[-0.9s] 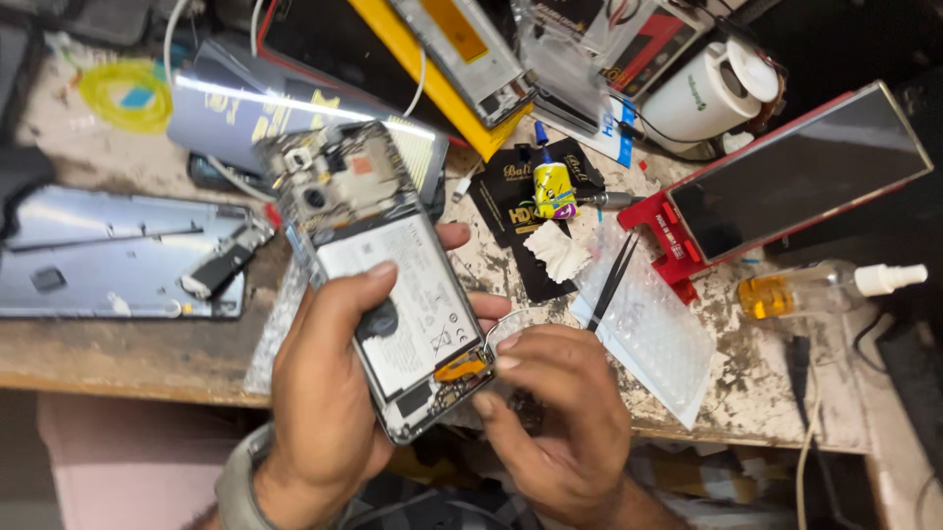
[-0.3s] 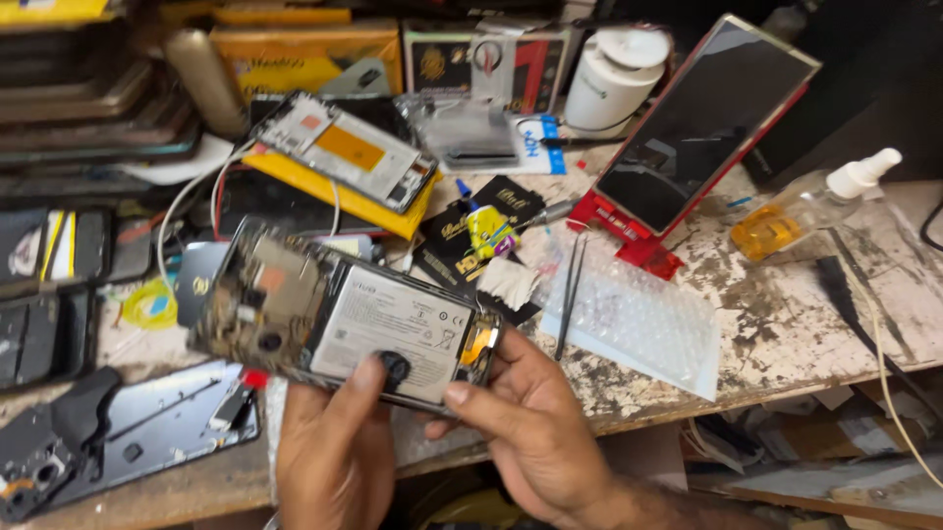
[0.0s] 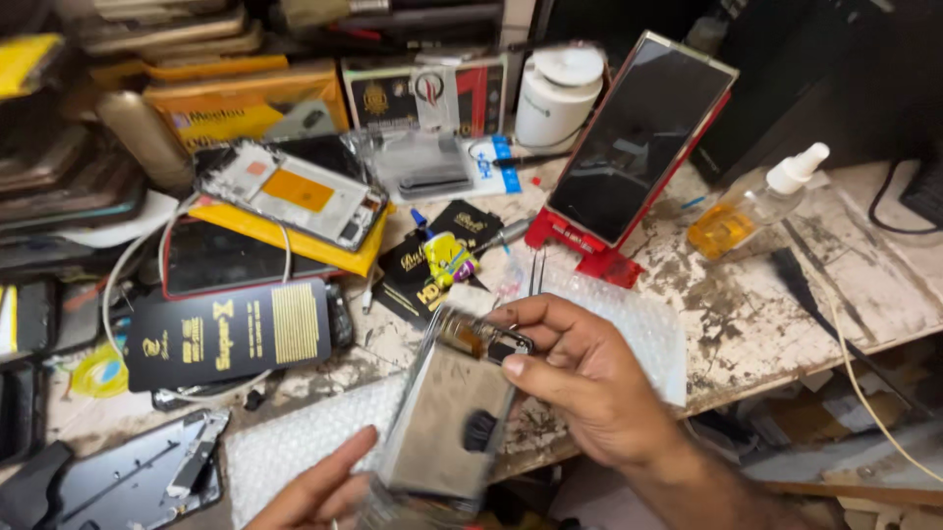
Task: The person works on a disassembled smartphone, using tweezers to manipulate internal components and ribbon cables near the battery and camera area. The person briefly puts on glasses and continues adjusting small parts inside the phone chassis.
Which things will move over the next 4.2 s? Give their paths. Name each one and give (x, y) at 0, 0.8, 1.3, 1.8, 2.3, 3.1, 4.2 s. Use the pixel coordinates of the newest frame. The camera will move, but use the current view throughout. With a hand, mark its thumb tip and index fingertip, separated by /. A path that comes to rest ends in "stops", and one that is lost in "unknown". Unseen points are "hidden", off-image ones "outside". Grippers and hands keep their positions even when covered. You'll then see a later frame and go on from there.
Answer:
disassembled smartphone with exposed battery: (439, 434) (468, 487) (463, 490) (460, 490) (454, 494) (449, 496) (449, 489)
left hand: (319, 476)/(344, 411) (459, 493)/(452, 428) (457, 497)/(444, 429) (457, 503)/(438, 439) (450, 505)/(438, 441) (445, 497)/(424, 432) (441, 510)/(434, 439)
right hand: (510, 361)/(488, 320) (462, 419)/(454, 390) (454, 421)/(451, 403) (452, 430)/(452, 411) (459, 437)/(447, 411) (451, 430)/(444, 404) (442, 418)/(450, 387)

